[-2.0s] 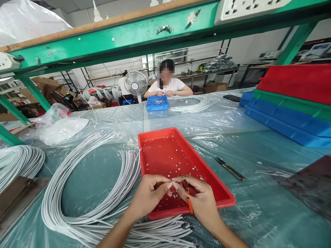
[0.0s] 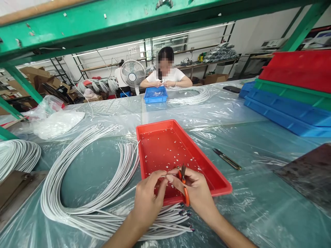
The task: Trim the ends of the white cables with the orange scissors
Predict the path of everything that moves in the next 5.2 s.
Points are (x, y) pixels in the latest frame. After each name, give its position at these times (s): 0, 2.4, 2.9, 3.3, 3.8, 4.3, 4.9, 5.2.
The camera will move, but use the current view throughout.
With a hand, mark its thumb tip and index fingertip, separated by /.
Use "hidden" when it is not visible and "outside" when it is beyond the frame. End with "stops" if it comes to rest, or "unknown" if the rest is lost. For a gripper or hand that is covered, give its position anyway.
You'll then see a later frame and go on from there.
orange-handled scissors: (185, 187) (173, 211) stops
white cable: (165, 177) (141, 167) (140, 167) (140, 168) (140, 167) (139, 167) (140, 167) (141, 169)
left hand: (163, 180)/(168, 174) (147, 172)/(153, 182) (148, 172)/(155, 183) (148, 172)/(156, 182) (148, 172)/(153, 181) (147, 172)/(154, 183) (148, 172)/(154, 181) (151, 173)/(157, 180)
right hand: (167, 180)/(165, 174) (164, 200)/(175, 234) unknown

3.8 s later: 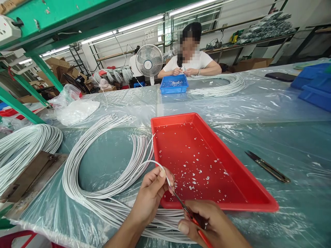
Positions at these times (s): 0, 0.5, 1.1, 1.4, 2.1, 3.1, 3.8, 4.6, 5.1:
orange-handled scissors: (194, 220) (194, 219) (196, 216) (195, 219) (206, 205) (206, 211) (206, 204) (221, 223) (211, 242)
white cable: (157, 163) (156, 164) (157, 163) (158, 165) (164, 190) (165, 180) (167, 180) (163, 179) (156, 175)
left hand: (166, 170)/(172, 182) (166, 171)/(174, 184) (167, 170)/(174, 182) (170, 171)/(177, 181) (178, 193)/(186, 188) (179, 183)/(183, 188) (183, 183)/(190, 197) (174, 181)/(186, 191) (168, 180)/(179, 194)
right hand: (172, 228)/(200, 228) (183, 208)/(200, 245) (177, 212)/(198, 233) (176, 215)/(199, 224) (187, 196)/(190, 198) (195, 196)/(195, 201) (203, 201)/(183, 187) (191, 211)/(196, 207) (194, 243)/outside

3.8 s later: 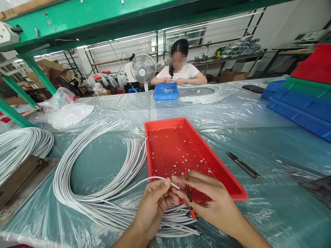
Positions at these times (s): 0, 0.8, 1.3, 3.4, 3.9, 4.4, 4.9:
orange-handled scissors: (190, 196) (200, 209) (193, 226) hidden hidden (185, 228) (190, 216)
white cable: (158, 178) (154, 176) (148, 173) (143, 176) (143, 176) (145, 175) (148, 188)
left hand: (171, 180)/(177, 191) (164, 177)/(173, 185) (158, 176)/(167, 188) (153, 184)/(167, 182) (154, 184)/(168, 183) (155, 183)/(168, 182) (156, 190)/(168, 190)
right hand: (188, 194)/(171, 182) (177, 202)/(181, 199) (179, 226)/(187, 240) unknown

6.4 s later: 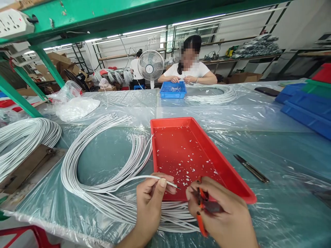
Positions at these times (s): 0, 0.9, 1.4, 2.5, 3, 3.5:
orange-handled scissors: (201, 208) (222, 214) (230, 233) hidden hidden hidden
white cable: (156, 178) (165, 193) (167, 186) (171, 197) hidden hidden
white cable: hidden hidden hidden hidden (149, 148) (153, 157)
left hand: (164, 178)/(173, 182) (188, 203)/(188, 195) (187, 200)/(194, 202) unknown
right hand: (196, 196)/(191, 198) (193, 205)/(194, 198) (205, 215)/(202, 208) unknown

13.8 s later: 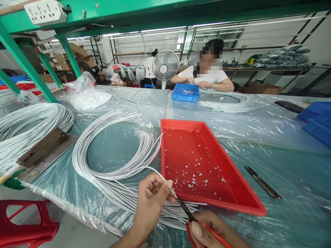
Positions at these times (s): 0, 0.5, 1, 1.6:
left hand: (174, 179)/(169, 191) (173, 181)/(170, 193) (172, 178)/(171, 190) (175, 174)/(176, 184)

